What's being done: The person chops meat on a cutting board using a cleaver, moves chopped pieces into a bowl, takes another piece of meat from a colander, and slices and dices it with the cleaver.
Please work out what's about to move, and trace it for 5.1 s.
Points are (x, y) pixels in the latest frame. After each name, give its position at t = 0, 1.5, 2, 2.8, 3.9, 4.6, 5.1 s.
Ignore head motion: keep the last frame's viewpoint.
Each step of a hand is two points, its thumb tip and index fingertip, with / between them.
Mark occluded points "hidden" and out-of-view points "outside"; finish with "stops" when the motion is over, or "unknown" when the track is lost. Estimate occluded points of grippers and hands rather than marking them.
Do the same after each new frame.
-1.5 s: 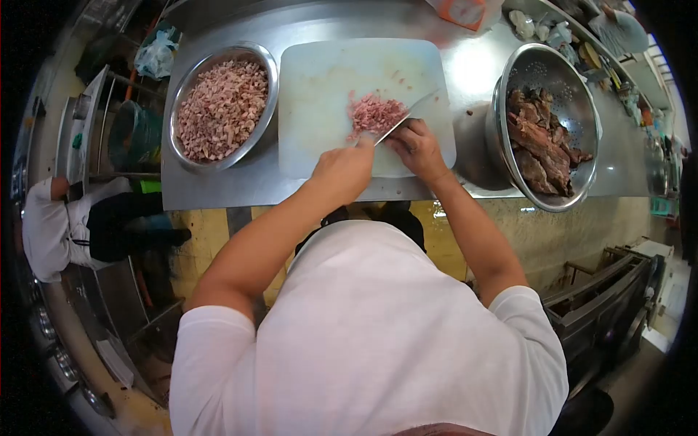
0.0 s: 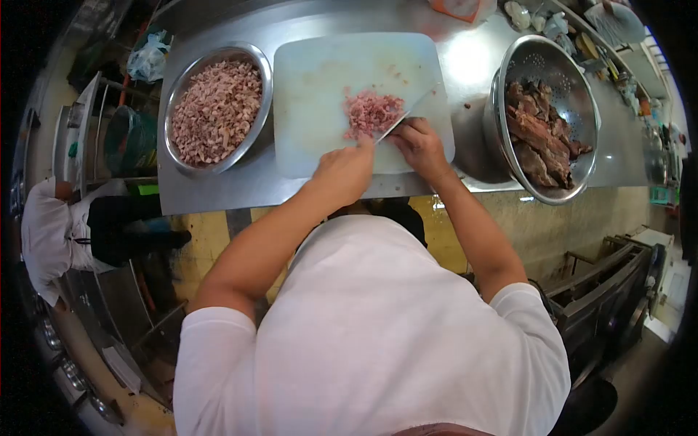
steel cleaver with wooden handle: (401, 118) (402, 106) (408, 123) (421, 120) (313, 128) (253, 103) (160, 152)
small pile of diced meat: (373, 113) (373, 113) (373, 113) (373, 113) (363, 117) (232, 87) hidden
left hand: (357, 166)/(358, 154) (365, 153)/(357, 148) (361, 172)/(363, 160) (372, 166)/(373, 155) (303, 161)/(303, 165) (259, 140)/(258, 145) (170, 184)/(174, 184)
right hand: (393, 145)/(393, 134) (398, 142)/(401, 131) (409, 138)/(408, 132) (416, 141)/(415, 136) (354, 133)/(375, 89) (243, 83)/(247, 63) (219, 81)/(224, 75)

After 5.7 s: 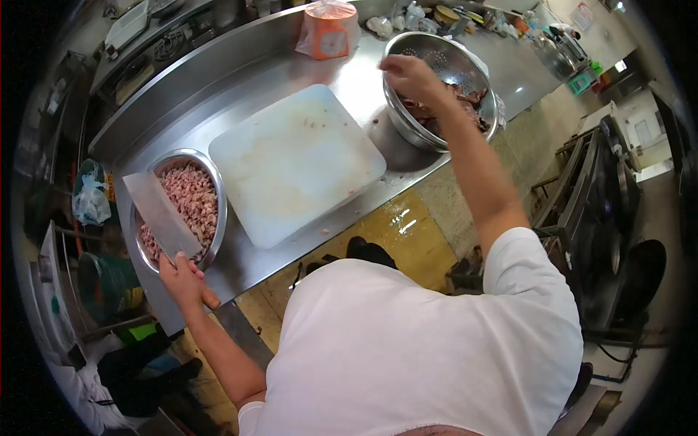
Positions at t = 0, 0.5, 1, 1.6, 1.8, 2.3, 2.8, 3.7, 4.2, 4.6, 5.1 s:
steel cleaver with wooden handle: (164, 218) (234, 158) (262, 173) (228, 186) (257, 177) (294, 136) (316, 173) (282, 162) (254, 178) (264, 178) (314, 153)
long slab of cooked meat: (452, 102) (465, 98) (406, 81) (301, 156) (302, 157) (310, 165) (343, 157) (321, 159) stops
left hand: (178, 251)/(180, 247) (240, 200)/(242, 202) (265, 213)/(265, 215) (232, 226)/(236, 229) (249, 216)/(247, 224) (282, 169)/(274, 171) (296, 205)/(287, 211) (271, 198)/(264, 206) (255, 211)/(256, 216) (257, 216)/(255, 222) (274, 192)/(275, 185)
right hand: (385, 77)/(381, 67) (442, 65)/(450, 61) (367, 30)/(373, 32) (289, 144)/(298, 125) (321, 177)/(316, 143) (330, 174)/(314, 146) (349, 159)/(350, 152) (349, 163)/(348, 154) (355, 164)/(351, 161) (375, 114)/(371, 104) (335, 157)/(333, 150)

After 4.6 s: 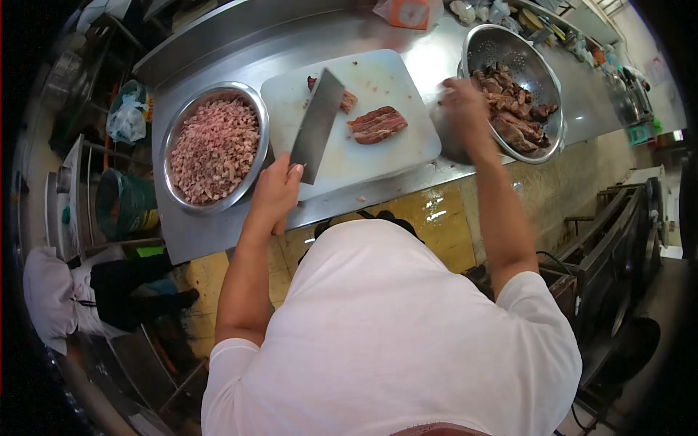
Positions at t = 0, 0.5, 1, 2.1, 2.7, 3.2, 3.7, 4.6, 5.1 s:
steel cleaver with wooden handle: (315, 129) (374, 117) (339, 135) (355, 137) (360, 138) (378, 120) (370, 135) (376, 121) (375, 126)
left hand: (298, 166)/(294, 172) (323, 145)/(325, 139) (311, 159)/(300, 158) (331, 176)/(319, 178) (337, 176)/(326, 179) (351, 158)/(343, 158) (346, 172)/(337, 172) (342, 170)/(335, 168) (345, 170)/(341, 162)
right hand: (446, 95)/(444, 85) (393, 127)/(392, 119) (396, 128)/(383, 117) (387, 126)/(385, 120) (389, 127)/(387, 120) stops

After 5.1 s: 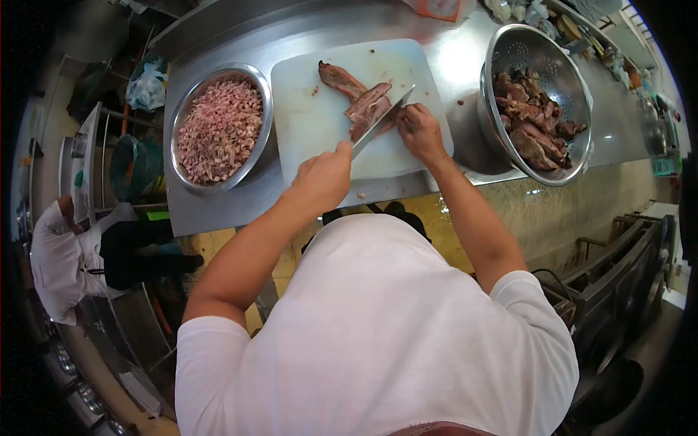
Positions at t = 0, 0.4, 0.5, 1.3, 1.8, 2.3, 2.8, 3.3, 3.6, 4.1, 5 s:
steel cleaver with wooden handle: (381, 123) (341, 98) (330, 97) (389, 135) (409, 130) (410, 134) (347, 99) (319, 87) (320, 89) (319, 105) (408, 138)
long slab of cooked meat: (378, 121) (352, 135) (345, 136) (381, 142) (409, 134) (409, 133) (377, 151) (378, 165) (378, 165) (378, 165) (407, 128)
left hand: (343, 167)/(340, 158) (319, 136)/(308, 137) (310, 134)/(300, 139) (339, 179)/(337, 172) (350, 169)/(355, 160) (355, 174)/(360, 161) (319, 131)/(307, 132) (302, 127)/(291, 138) (302, 132)/(293, 142) (301, 148)/(297, 152) (368, 171)/(359, 167)
right hand: (402, 120)/(402, 115) (389, 109)/(387, 94) (386, 108)/(384, 95) (412, 137)/(412, 131) (415, 138)/(416, 132) (423, 141)/(423, 135) (390, 127)/(385, 116) (357, 128)/(347, 119) (366, 118)/(357, 107) (391, 78)/(389, 70) (428, 136)/(428, 130)

